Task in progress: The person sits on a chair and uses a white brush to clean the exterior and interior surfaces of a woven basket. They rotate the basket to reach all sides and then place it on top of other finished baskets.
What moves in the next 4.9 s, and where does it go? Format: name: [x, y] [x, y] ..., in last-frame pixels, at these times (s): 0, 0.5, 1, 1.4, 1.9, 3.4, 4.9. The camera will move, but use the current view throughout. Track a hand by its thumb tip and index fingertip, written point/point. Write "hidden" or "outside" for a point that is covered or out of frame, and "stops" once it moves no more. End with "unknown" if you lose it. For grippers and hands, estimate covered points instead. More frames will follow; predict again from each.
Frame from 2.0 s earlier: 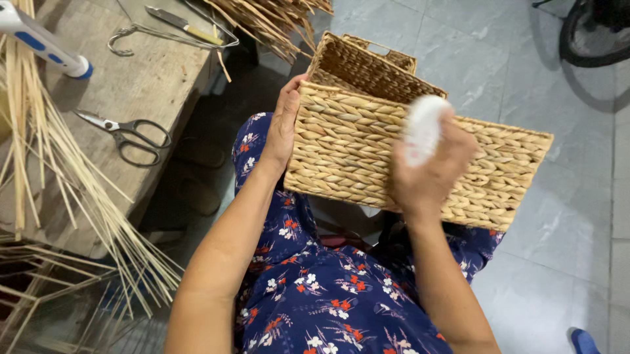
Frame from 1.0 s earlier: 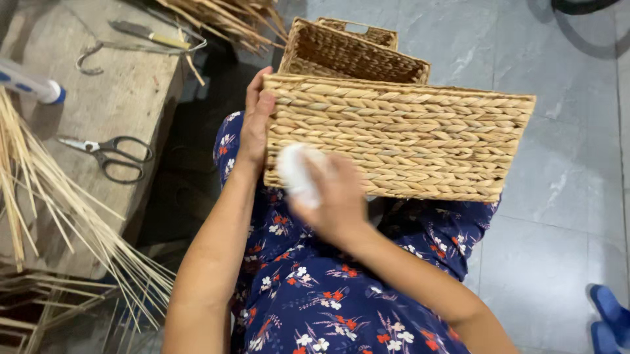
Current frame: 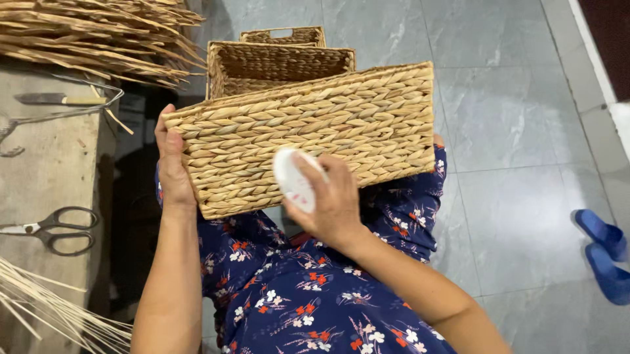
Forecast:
white scrub brush: [296, 179] [434, 95] [429, 90] [313, 166] [421, 146] [204, 154] [445, 133]
left hand: [172, 133]/[173, 109] [172, 133]/[172, 107] [177, 133]/[177, 110] [171, 133]/[171, 109] [172, 131]/[171, 106] [154, 133]/[164, 108] [220, 113]/[202, 75]
right hand: [295, 199]/[310, 157] [407, 112]/[453, 76] [406, 105]/[448, 69] [309, 185]/[328, 143] [397, 163]/[433, 129] [212, 176]/[204, 126] [434, 141]/[467, 114]

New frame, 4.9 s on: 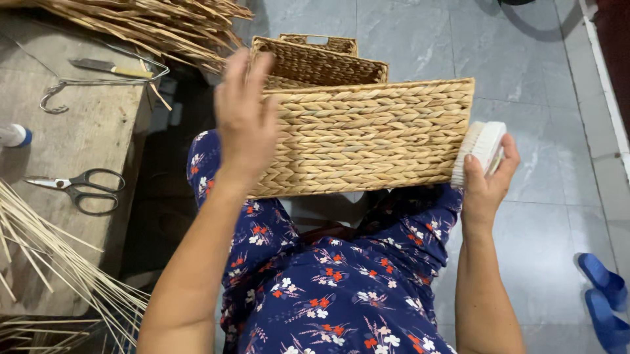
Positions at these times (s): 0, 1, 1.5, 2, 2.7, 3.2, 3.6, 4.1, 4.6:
woven rectangular basket: [354, 140] [384, 128] [364, 156] [371, 112] [337, 117] [341, 117] [346, 115] [339, 114] [334, 113]
white scrub brush: [479, 152] [498, 162] hidden hidden [431, 122] [439, 133] [310, 144] [422, 146] [397, 131]
left hand: [274, 101]/[266, 64] [381, 32]/[368, 63] [258, 66]/[274, 97] [270, 17]/[284, 40] [283, 73]/[282, 78] [280, 79]/[280, 90] [278, 74]/[280, 85] [276, 77]/[280, 84] [269, 75]/[278, 83]
right hand: [468, 158]/[504, 136] [511, 163]/[488, 137] [461, 169]/[439, 138] [451, 124]/[433, 106] [439, 126]/[442, 108] [444, 141]/[464, 121] [304, 165]/[338, 129] [396, 156]/[445, 140] [376, 145]/[417, 124]

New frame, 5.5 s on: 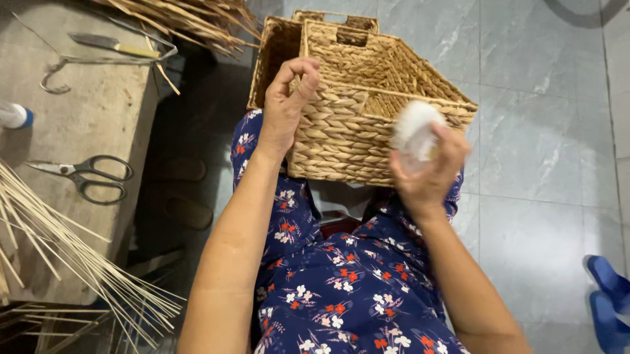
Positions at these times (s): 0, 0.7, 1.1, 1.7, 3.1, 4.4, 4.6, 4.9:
white scrub brush: [417, 136] [379, 169] [384, 165] [457, 155] [317, 137] [401, 170] [321, 166] [354, 168]
right hand: [390, 151]/[433, 126] [365, 187]/[389, 161] [363, 184]/[397, 160] [427, 165]/[478, 148] [302, 162]/[330, 124] [377, 184]/[414, 162] [312, 190]/[327, 158] [345, 193]/[360, 158]

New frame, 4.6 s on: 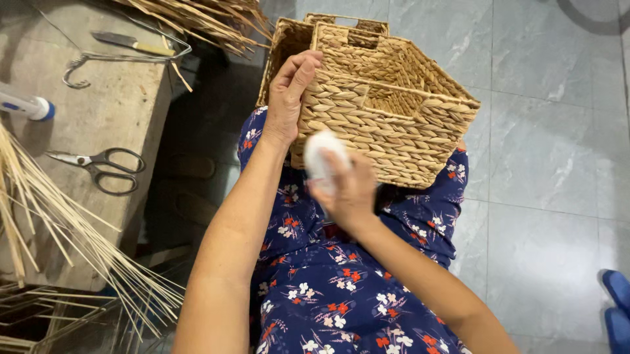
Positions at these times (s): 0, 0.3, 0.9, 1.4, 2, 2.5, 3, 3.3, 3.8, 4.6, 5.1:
woven rectangular basket: [384, 106] [381, 107] [384, 106] [385, 108] [381, 104] [388, 111] [387, 110] [389, 111] [385, 110] [383, 82] [389, 110]
white scrub brush: [326, 160] [358, 163] [334, 140] [453, 136] [448, 136] [334, 138] [340, 168] [384, 173] [459, 172] [455, 177] [492, 175]
left hand: [309, 66]/[317, 67] [310, 67]/[319, 67] [311, 62]/[320, 62] [315, 66]/[323, 68] [311, 63]/[323, 67] [303, 67]/[322, 71] [316, 69]/[325, 73] [324, 68]/[331, 71] [470, 118]/[469, 97] [286, 17]/[286, 39] [180, 25]/[223, 55]
right hand: [315, 184]/[332, 152] [349, 188]/[364, 153] [326, 163]/[350, 126] [417, 147]/[475, 127] [414, 146]/[469, 128] [322, 161]/[347, 126] [329, 190]/[351, 161] [367, 191]/[395, 165] [442, 182]/[488, 163] [447, 186]/[477, 163] [499, 181]/[510, 165]

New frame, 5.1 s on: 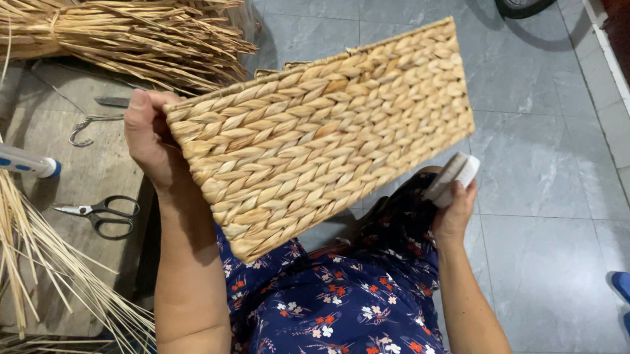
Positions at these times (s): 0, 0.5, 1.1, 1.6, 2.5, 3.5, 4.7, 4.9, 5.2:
woven rectangular basket: [325, 136] [339, 165] [352, 187] [339, 182] [350, 174] [346, 169] [344, 167] stops
white scrub brush: [453, 179] [493, 170] [485, 181] [472, 173] [264, 193] [251, 167] [343, 195] [443, 173] [346, 202]
left hand: [132, 96]/[173, 113] [167, 120]/[204, 149] [214, 187]/[227, 204] [213, 149]/[225, 171] [233, 138]/[245, 144] [223, 132]/[239, 141] stops
right hand: [458, 183]/[468, 167] [503, 183]/[480, 154] [483, 189]/[465, 170] [476, 183]/[468, 168] [275, 212]/[274, 173] [256, 188]/[265, 143] [340, 214]/[350, 177] [422, 189]/[452, 161] [339, 219]/[360, 185]

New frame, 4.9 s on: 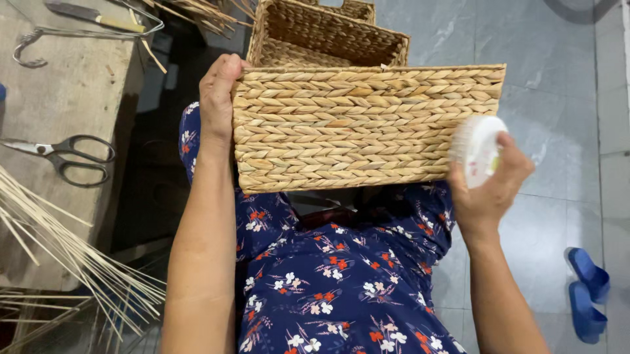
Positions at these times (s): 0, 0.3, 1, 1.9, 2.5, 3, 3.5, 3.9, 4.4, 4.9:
white scrub brush: [478, 150] [365, 166] [505, 117] [401, 98] [303, 97] [389, 127] [287, 174] [493, 151] [517, 160] [541, 74]
left hand: [233, 57]/[248, 73] [230, 56]/[248, 71] [233, 58]/[248, 70] [219, 57]/[244, 71] [209, 57]/[244, 71] [221, 58]/[242, 74] [223, 60]/[249, 74] [227, 81]/[241, 71] [221, 127]/[249, 96] [258, 48]/[245, 28]
right hand: [448, 165]/[493, 138] [352, 184]/[385, 150] [481, 129]/[540, 102] [382, 113]/[423, 79] [298, 126]/[317, 78] [371, 147]/[406, 114] [291, 200]/[292, 157] [468, 163]/[515, 145] [527, 169]/[539, 146] [535, 81]/[568, 58]

